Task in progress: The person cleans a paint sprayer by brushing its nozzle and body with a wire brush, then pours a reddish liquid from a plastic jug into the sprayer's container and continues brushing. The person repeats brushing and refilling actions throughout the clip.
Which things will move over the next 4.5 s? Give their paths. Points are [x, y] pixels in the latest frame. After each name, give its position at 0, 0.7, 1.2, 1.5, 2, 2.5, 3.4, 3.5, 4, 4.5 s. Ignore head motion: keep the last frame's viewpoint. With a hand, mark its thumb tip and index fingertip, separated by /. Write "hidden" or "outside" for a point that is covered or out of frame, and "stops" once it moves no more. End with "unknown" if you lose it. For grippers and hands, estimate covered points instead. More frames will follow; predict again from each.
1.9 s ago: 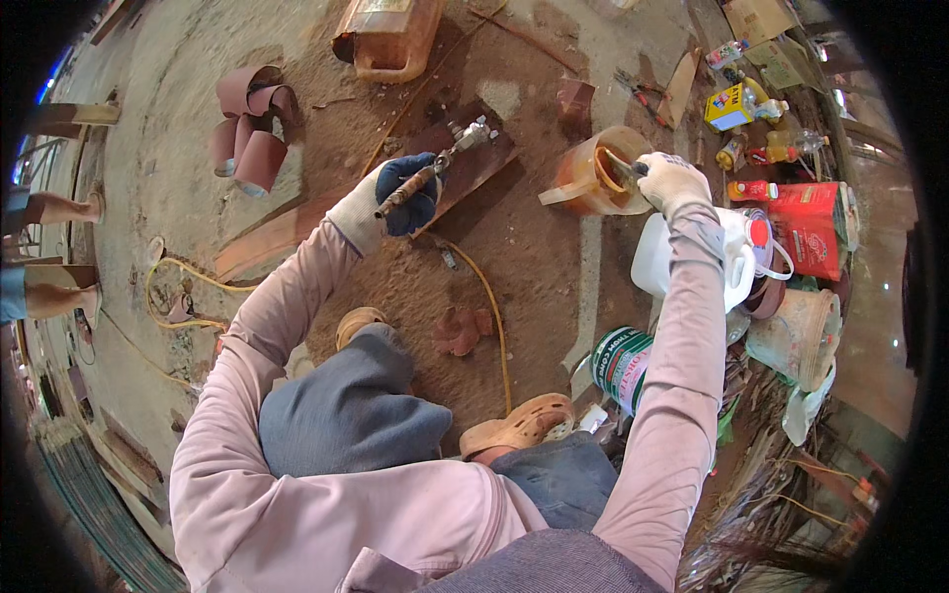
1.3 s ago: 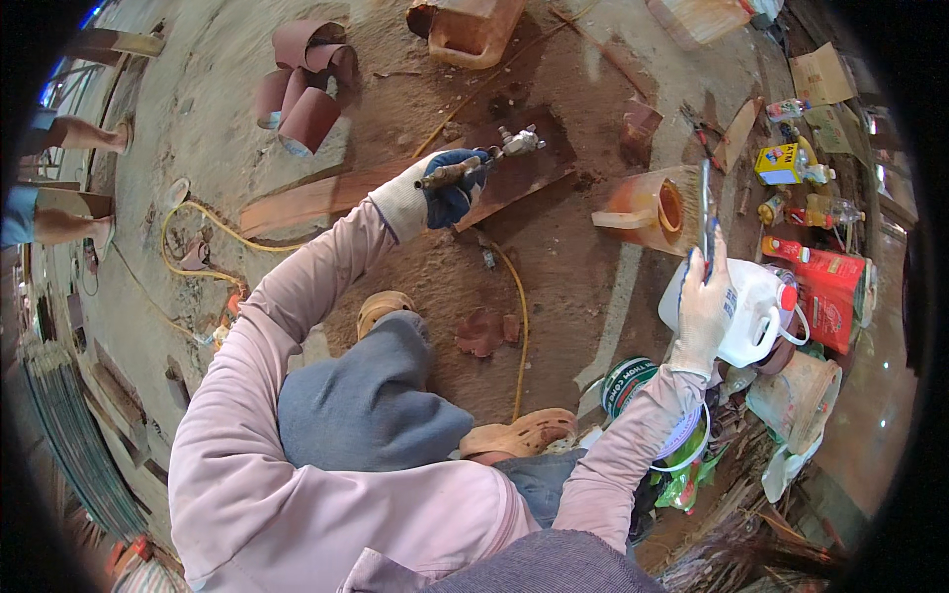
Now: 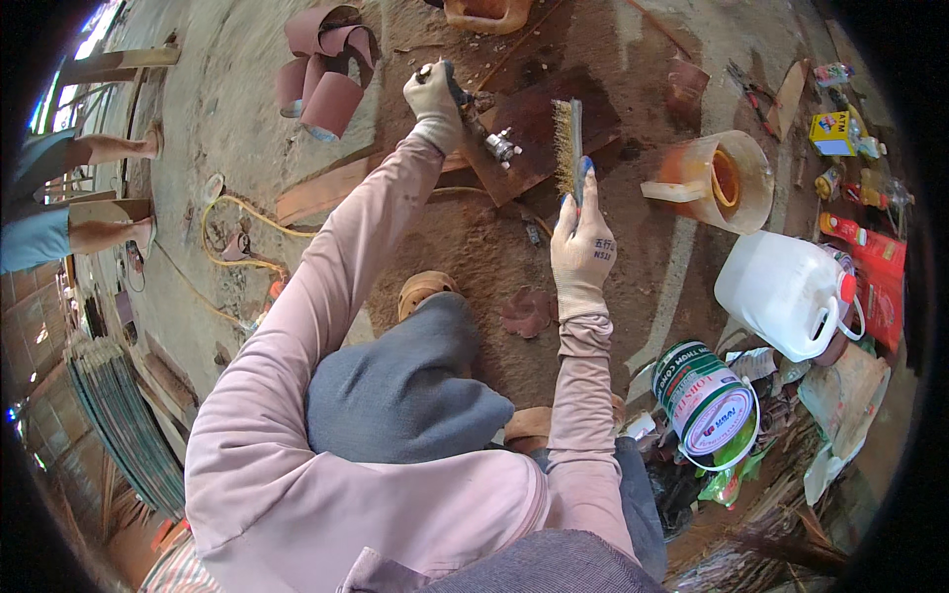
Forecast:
metal paint spray gun: [474, 119] [489, 120] [489, 125] [500, 127] [488, 122] [503, 126] [493, 92] [498, 96] [496, 103] [499, 106]
wire brush with blue handle: [572, 151] [559, 143] [532, 132] [566, 122] [570, 149] [547, 147] [559, 142] [578, 120] [574, 132] [562, 142]
left hand: [440, 59]/[444, 69] [454, 51]/[457, 62] [455, 56]/[458, 67] [470, 58]/[472, 73] [457, 80]/[463, 85] [489, 83]/[478, 111] [475, 25]/[475, 35] [488, 25]/[482, 34] [491, 37]/[491, 42] [500, 41]/[492, 35]
right hand: [571, 197]/[590, 164] [555, 195]/[569, 167] [516, 194]/[539, 158] [549, 160]/[575, 133] [557, 195]/[586, 163] [542, 200]/[559, 162] [544, 188]/[568, 156] [562, 164]/[587, 133] [560, 178]/[583, 148] [547, 186]/[571, 152]

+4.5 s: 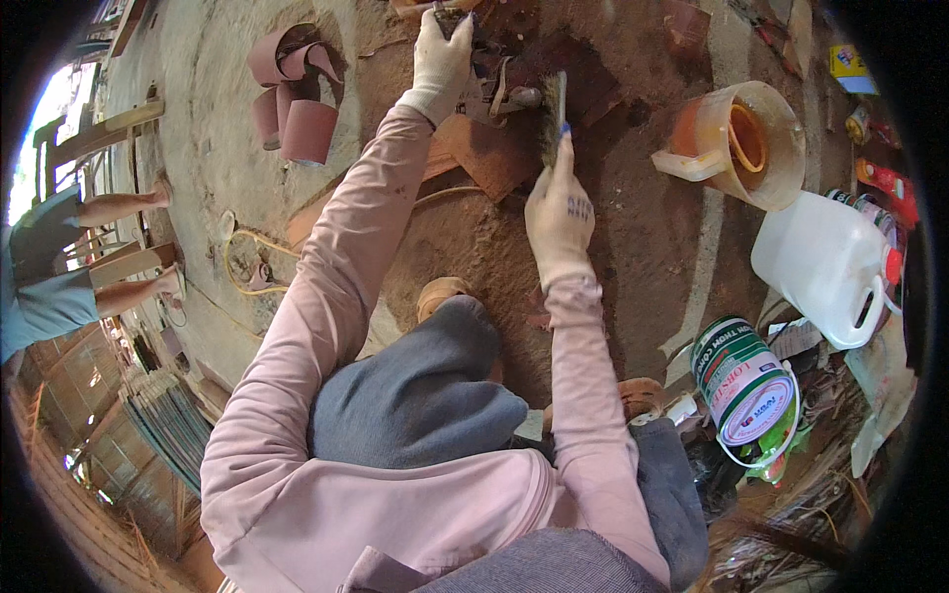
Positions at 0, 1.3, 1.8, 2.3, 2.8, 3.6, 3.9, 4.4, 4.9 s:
metal paint spray gun: [483, 89] [491, 92] [503, 90] [502, 91] [503, 92] [513, 90] [529, 84] [503, 74] [514, 71]
wire brush with blue handle: [556, 119] [577, 111] [562, 93] [525, 153] [544, 163] [532, 107] [546, 111] [533, 145] [528, 92]
left hand: [464, 18]/[455, 14] [450, 25]/[426, 22] [467, 20]/[439, 17] [466, 26]/[444, 23] [463, 33]/[443, 32] [481, 49]/[493, 40] [510, 61]/[515, 44] [467, 40]/[476, 30] [477, 47]/[484, 42]
right hand: [548, 171]/[569, 129] [558, 162]/[591, 126] [548, 142]/[572, 108] [521, 212]/[542, 171] [537, 219]/[567, 176] [537, 195]/[546, 143] [545, 187]/[560, 132] [534, 210]/[549, 166] [527, 177]/[540, 124]

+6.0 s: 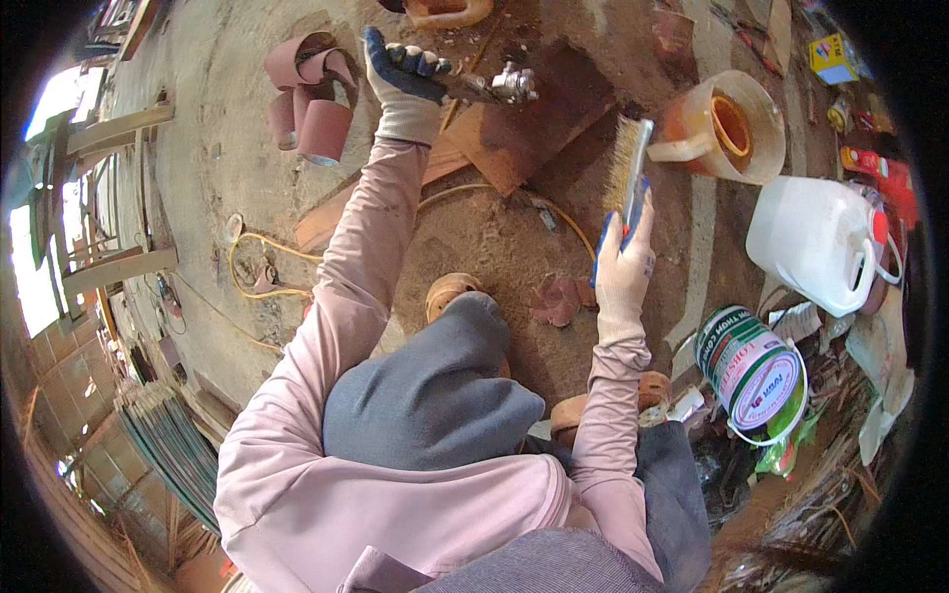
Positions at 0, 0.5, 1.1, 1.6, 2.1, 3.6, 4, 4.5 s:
metal paint spray gun: [477, 87] [485, 96] [479, 133] [472, 137] [470, 139] [471, 144] [477, 136] [473, 137]
wire brush with blue handle: [629, 172] [606, 171] [538, 144] [523, 194] [490, 125] [506, 138] [535, 133] [544, 169]
left hand: [370, 32]/[390, 60] [384, 55]/[409, 77] [461, 175]/[461, 173] [467, 187]/[465, 188] [474, 195]/[471, 192] stops
right hand: [620, 213]/[649, 181] [600, 216]/[625, 183] [547, 197]/[559, 154] [530, 245]/[536, 201] [504, 186]/[506, 145] [563, 188]/[529, 161] [544, 177]/[554, 142] [555, 202]/[561, 157]

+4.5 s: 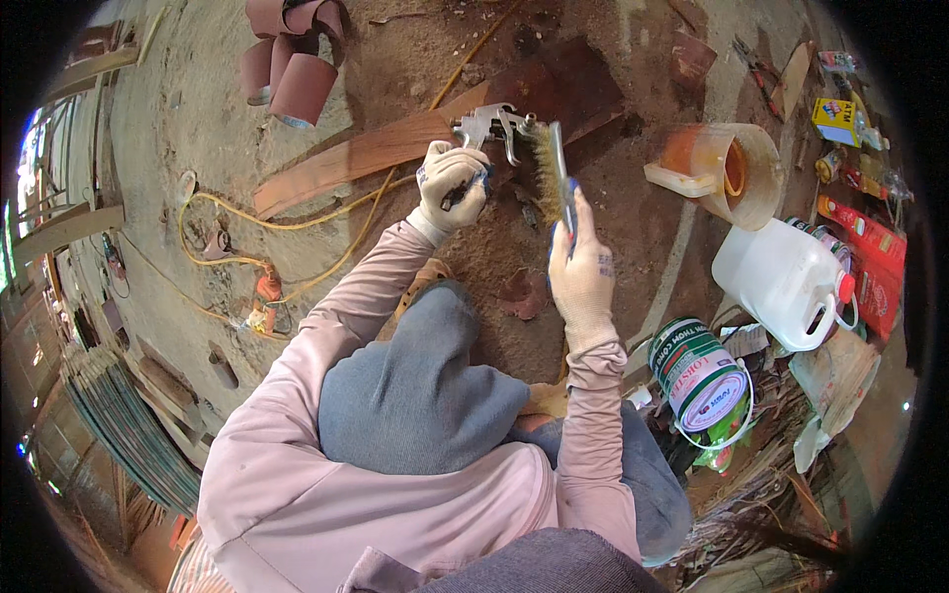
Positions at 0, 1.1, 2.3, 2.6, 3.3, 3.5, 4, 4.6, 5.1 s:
metal paint spray gun: [486, 123] [504, 119] [491, 103] [488, 102] [492, 101] [491, 100] [492, 99] [489, 98] [500, 97]
wire brush with blue handle: [555, 173] [614, 108] [586, 136] [579, 133] [579, 138] [578, 131] [576, 138] [571, 123] [556, 120]
left hand: [479, 183]/[477, 179] [497, 160]/[493, 156] [446, 119]/[462, 130] [446, 119]/[460, 134] [449, 120]/[461, 131] [450, 120]/[462, 132] [451, 118]/[461, 129] [450, 121]/[462, 131] [484, 135]/[486, 152]
right hand: [559, 208]/[574, 166] [613, 162]/[634, 122] [616, 184]/[612, 142] [614, 181]/[608, 138] [618, 186]/[605, 141] [615, 179]/[601, 136] [612, 194]/[601, 151] [596, 175]/[597, 136] [553, 172]/[570, 137]

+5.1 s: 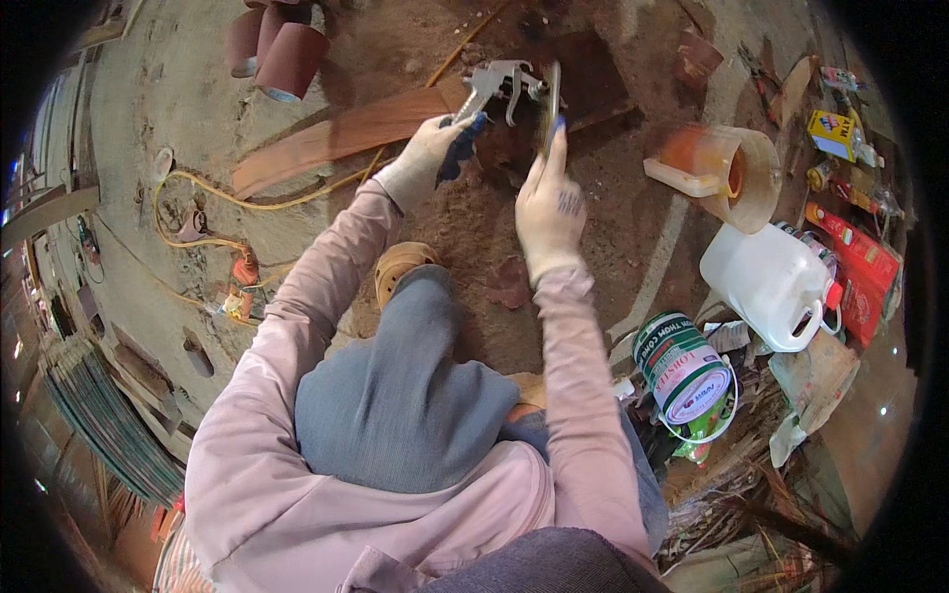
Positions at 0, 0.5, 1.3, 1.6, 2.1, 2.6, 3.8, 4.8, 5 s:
metal paint spray gun: [495, 80] [486, 86] [494, 87] [497, 87] [485, 86] [495, 92] [508, 73] [537, 110] [546, 103]
wire brush with blue handle: [553, 107] [523, 128] [449, 116] [460, 105] [494, 83] [526, 61] [623, 101] [557, 149] [581, 134]
left hand: [476, 118]/[476, 136] [467, 128]/[473, 137] [464, 143]/[462, 139] [465, 142]/[459, 136] [471, 136]/[459, 136] [475, 145]/[468, 140] [468, 124]/[471, 93] [523, 148]/[502, 155] [519, 137]/[512, 150]
right hand: [547, 159]/[567, 125] [537, 182]/[545, 143] [498, 163]/[476, 131] [501, 154]/[483, 120] [529, 117]/[539, 121] [532, 111]/[540, 116] [618, 155]/[625, 166] [545, 185]/[550, 193] [555, 173]/[562, 177]

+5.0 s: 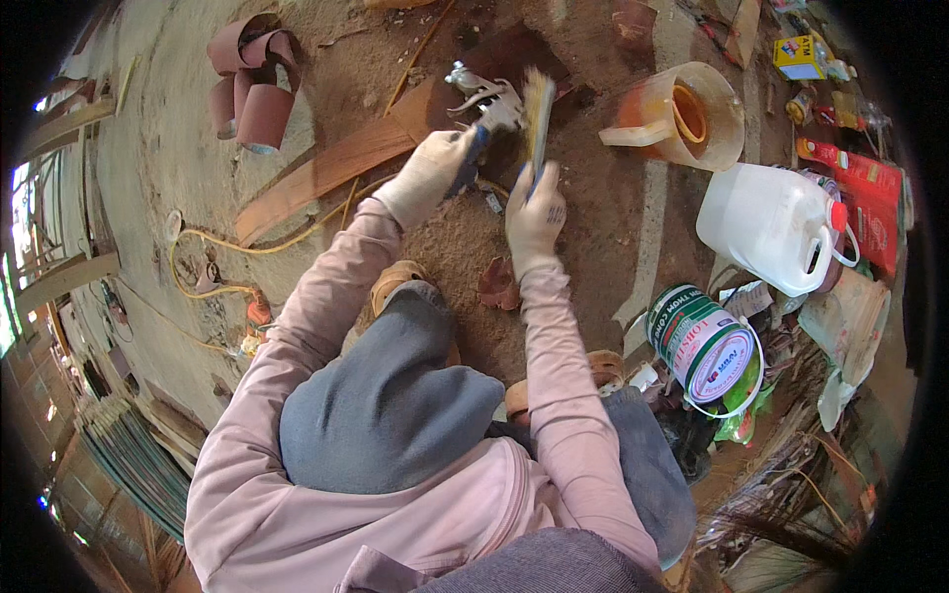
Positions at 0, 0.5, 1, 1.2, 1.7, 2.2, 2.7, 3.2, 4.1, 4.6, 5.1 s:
metal paint spray gun: [495, 104] [497, 68] [494, 76] [498, 92] [460, 47] [417, 33] [475, 57] [474, 121] [487, 116] [490, 109] [476, 96]
wire brush with blue handle: [538, 126] [556, 72] [519, 76] [516, 72] [534, 44] [492, 161] [523, 69] [534, 126] [458, 170] [473, 138] [493, 122]
left hand: [476, 140]/[475, 155] [457, 84]/[478, 98] [459, 105]/[476, 115] [459, 104]/[477, 124] [410, 131]/[430, 99] [378, 83]/[402, 99] [434, 112]/[438, 128] [427, 135]/[442, 147] [433, 142]/[430, 145] [429, 140]/[430, 142] [443, 144]/[441, 143]
right hand: [521, 169]/[530, 171] [556, 131]/[569, 143] [535, 133]/[550, 143] [537, 133]/[549, 143] [546, 109]/[563, 121] [522, 201]/[534, 204] [541, 142]/[552, 146] [543, 173]/[555, 188] [488, 207]/[500, 210] [495, 186]/[503, 193] [502, 182]/[511, 177]

